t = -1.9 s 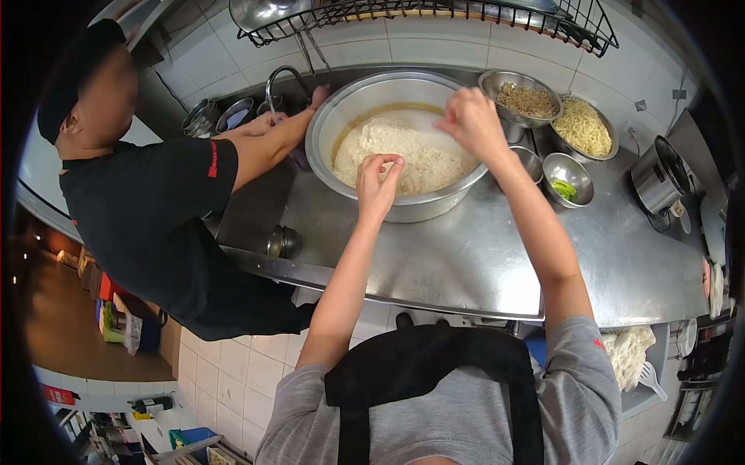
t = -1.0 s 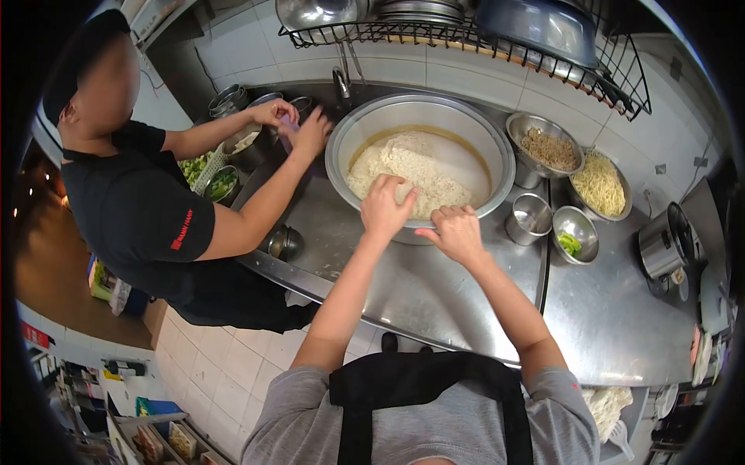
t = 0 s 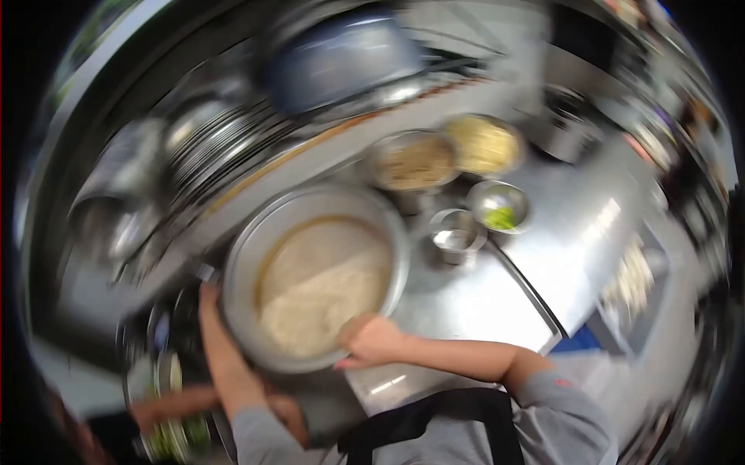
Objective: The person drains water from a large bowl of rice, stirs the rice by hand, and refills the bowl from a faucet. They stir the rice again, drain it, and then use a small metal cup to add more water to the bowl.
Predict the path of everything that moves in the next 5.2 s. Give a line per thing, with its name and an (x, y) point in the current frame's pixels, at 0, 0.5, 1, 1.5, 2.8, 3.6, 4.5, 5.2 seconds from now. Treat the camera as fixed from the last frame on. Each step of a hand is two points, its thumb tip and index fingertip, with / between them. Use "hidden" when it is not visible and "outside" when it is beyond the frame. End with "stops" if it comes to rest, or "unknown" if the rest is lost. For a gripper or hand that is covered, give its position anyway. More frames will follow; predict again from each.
large metal bowl of rice: (315, 277) (323, 272) (305, 283) (309, 290) (273, 322) (279, 311) (284, 312) (274, 318)
left hand: (240, 249)/(235, 242) (271, 264)/(274, 256) (215, 298)/(220, 298) (280, 347)/(254, 364) (239, 345)/(219, 329) (232, 345)/(218, 336) stops
right hand: (340, 365)/(355, 342) (342, 363)/(353, 339) (338, 369)/(350, 344) (317, 365)/(322, 344) (330, 391)/(352, 363) (274, 243)/(279, 239) (321, 366)/(323, 348) (325, 320)/(336, 284)

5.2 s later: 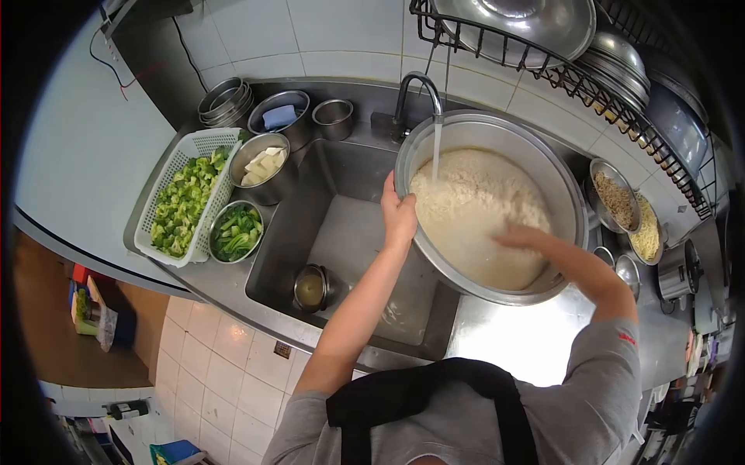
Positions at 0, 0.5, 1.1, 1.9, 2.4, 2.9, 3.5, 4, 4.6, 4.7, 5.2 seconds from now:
right hand: (492, 241)/(509, 220) (430, 215)/(435, 193) (472, 250)/(475, 223) (487, 206)/(495, 197) (497, 289)/(504, 282) (446, 229)/(446, 216) (505, 215)/(510, 201) (447, 249)/(445, 214) (464, 180)/(478, 162) (486, 180)/(502, 171) (475, 279)/(477, 262)

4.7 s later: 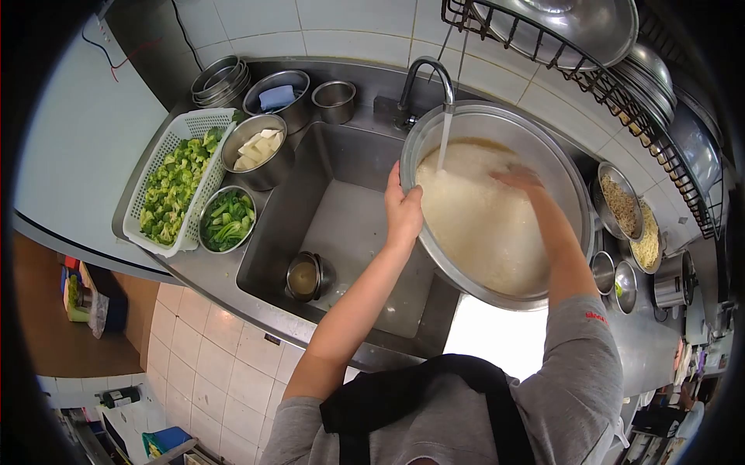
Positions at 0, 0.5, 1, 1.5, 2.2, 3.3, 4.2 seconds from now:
right hand: (492, 175)/(508, 166) (478, 278)/(480, 260) (481, 193)/(483, 188) (481, 276)/(478, 225) (451, 163)/(460, 137) (435, 236)/(430, 204) (500, 244)/(512, 225)

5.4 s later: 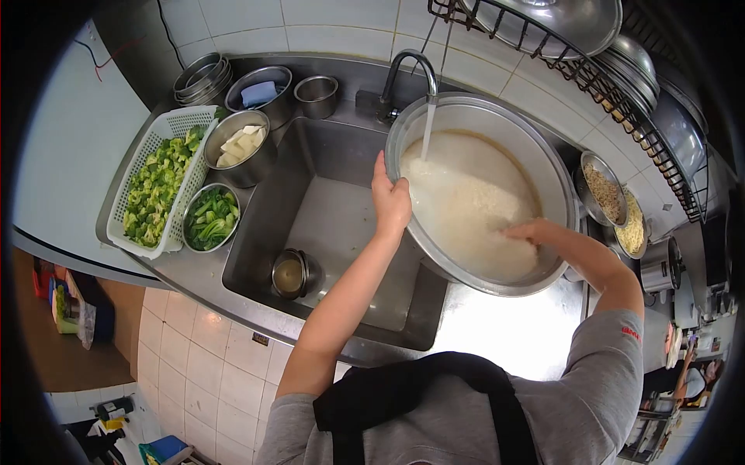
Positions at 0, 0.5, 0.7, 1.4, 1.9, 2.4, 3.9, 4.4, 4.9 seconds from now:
right hand: (497, 234)/(501, 237) (426, 209)/(436, 188) (417, 170)/(428, 152) (464, 263)/(442, 239) (452, 201)/(443, 189) (486, 182)/(499, 166) (483, 249)/(497, 222) (408, 207)/(412, 181) (432, 222)/(432, 202)

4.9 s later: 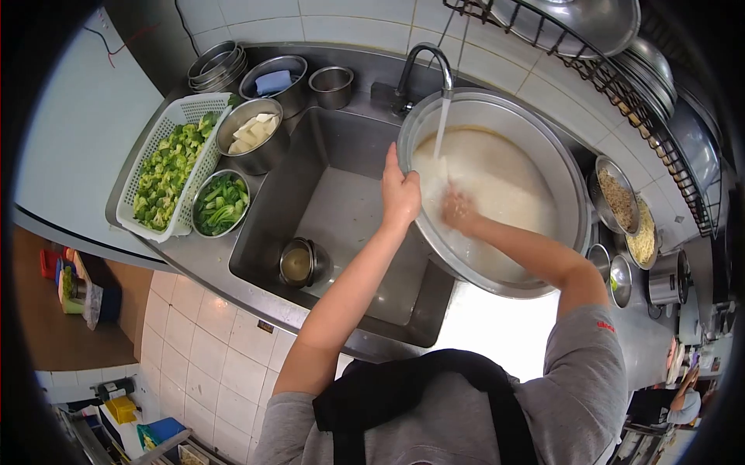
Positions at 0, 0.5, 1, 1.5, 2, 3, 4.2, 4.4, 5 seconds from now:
right hand: (442, 218)/(443, 198) (505, 235)/(491, 206) (486, 192)/(482, 168) (496, 249)/(489, 233) (436, 220)/(437, 207) (460, 255)/(457, 230) (493, 254)/(473, 226) (473, 231)/(455, 215) (434, 166)/(432, 152)

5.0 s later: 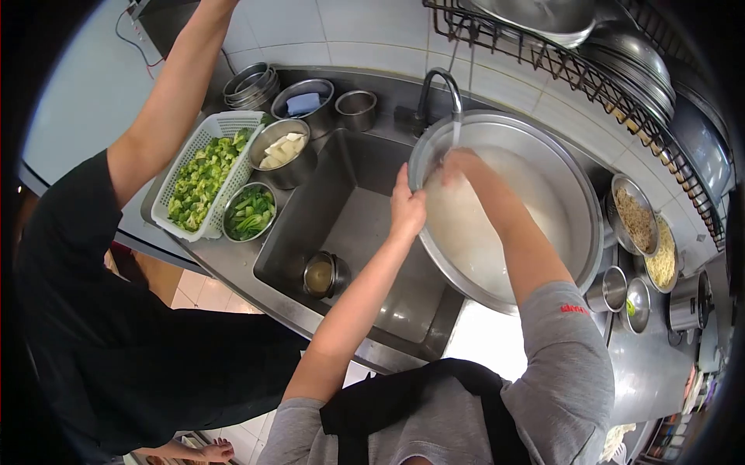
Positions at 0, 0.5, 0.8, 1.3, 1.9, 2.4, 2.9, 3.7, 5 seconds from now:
large metal bowl of rice: (505, 210) (506, 212) (509, 214) (510, 217) (506, 213) (501, 209) (502, 206) (538, 313) (548, 335)
left hand: (418, 190)/(403, 162) (419, 190)/(405, 162) (407, 174)/(410, 164) (402, 171)/(406, 166) (408, 178)/(411, 166) (412, 153)/(412, 155) (429, 122)/(441, 126) (447, 235)/(444, 223) (428, 241)/(436, 236)
right hand: (450, 187)/(449, 174) (445, 192)/(442, 184) (454, 133)/(454, 141) (498, 291)/(504, 287) (424, 173)/(418, 174) (539, 296)/(546, 292) (525, 301)/(541, 303) (618, 370)/(633, 356) (661, 369)/(685, 337)

